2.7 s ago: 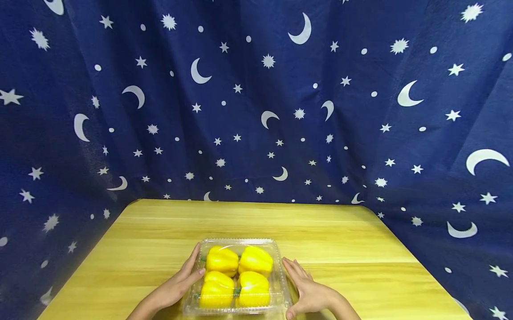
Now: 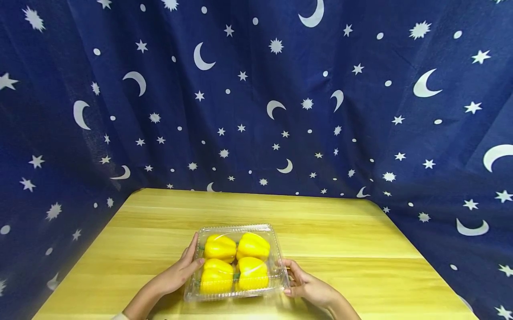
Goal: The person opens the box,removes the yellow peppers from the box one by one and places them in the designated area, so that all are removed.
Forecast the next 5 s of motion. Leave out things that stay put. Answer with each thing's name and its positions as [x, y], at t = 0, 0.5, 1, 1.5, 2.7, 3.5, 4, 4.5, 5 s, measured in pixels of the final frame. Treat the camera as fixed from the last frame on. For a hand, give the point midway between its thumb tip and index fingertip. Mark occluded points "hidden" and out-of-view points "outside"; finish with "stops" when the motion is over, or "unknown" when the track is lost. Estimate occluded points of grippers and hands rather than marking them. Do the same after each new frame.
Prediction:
left hand: [203, 246] [203, 246] [204, 246] [203, 244] [202, 244] [194, 243] [187, 261] [191, 276] [192, 273]
right hand: [286, 281] [286, 284] [291, 284] [288, 274] [285, 256] stops

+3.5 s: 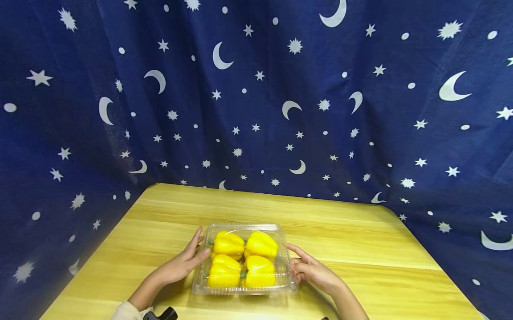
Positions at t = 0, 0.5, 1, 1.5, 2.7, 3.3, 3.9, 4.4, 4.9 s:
left hand: [206, 240] [199, 257] [203, 272] [204, 269] [205, 270] stops

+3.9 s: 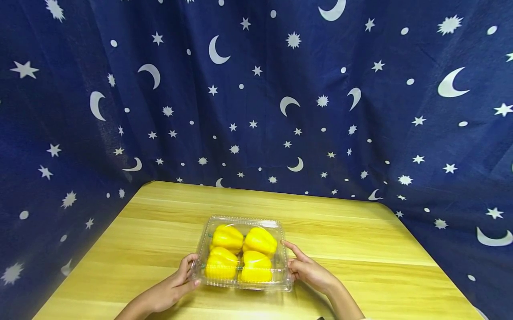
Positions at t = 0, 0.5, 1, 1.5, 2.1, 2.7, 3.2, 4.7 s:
clear plastic clamshell box: [243, 253] [243, 253] [240, 256] [241, 256] [241, 255] [239, 254] [240, 252] [242, 235]
right hand: [290, 256] [289, 257] [288, 256] [292, 252] [295, 243] [298, 232] [299, 224] [289, 207]

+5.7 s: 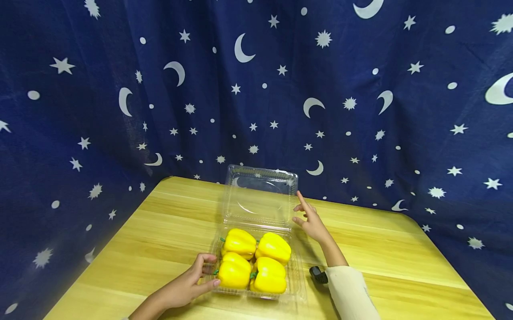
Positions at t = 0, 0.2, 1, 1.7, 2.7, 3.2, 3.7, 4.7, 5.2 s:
right hand: [301, 207] [299, 208] [296, 216] [297, 216] [295, 221] [291, 243] [284, 248] stops

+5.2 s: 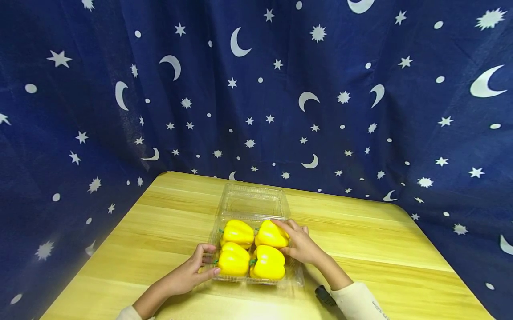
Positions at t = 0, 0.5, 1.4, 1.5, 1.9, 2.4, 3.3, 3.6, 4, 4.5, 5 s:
yellow bell pepper: [273, 234] [275, 233] [304, 217] [306, 217] [311, 219] [308, 223] stops
right hand: [280, 238] [283, 236] [314, 220] [316, 220] [322, 221] [319, 224] [320, 225] [320, 224] [321, 223] [320, 221] [309, 221]

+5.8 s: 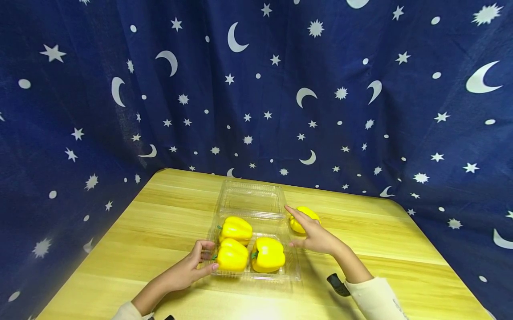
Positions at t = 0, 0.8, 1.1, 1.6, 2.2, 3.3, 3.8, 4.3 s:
yellow bell pepper: [269, 255] [269, 255] [269, 255] [269, 255] [269, 255] [273, 248] [283, 235] [293, 228]
right hand: [293, 227] [280, 246] [277, 250] [276, 255] [274, 258] [278, 250] [289, 237] [300, 231]

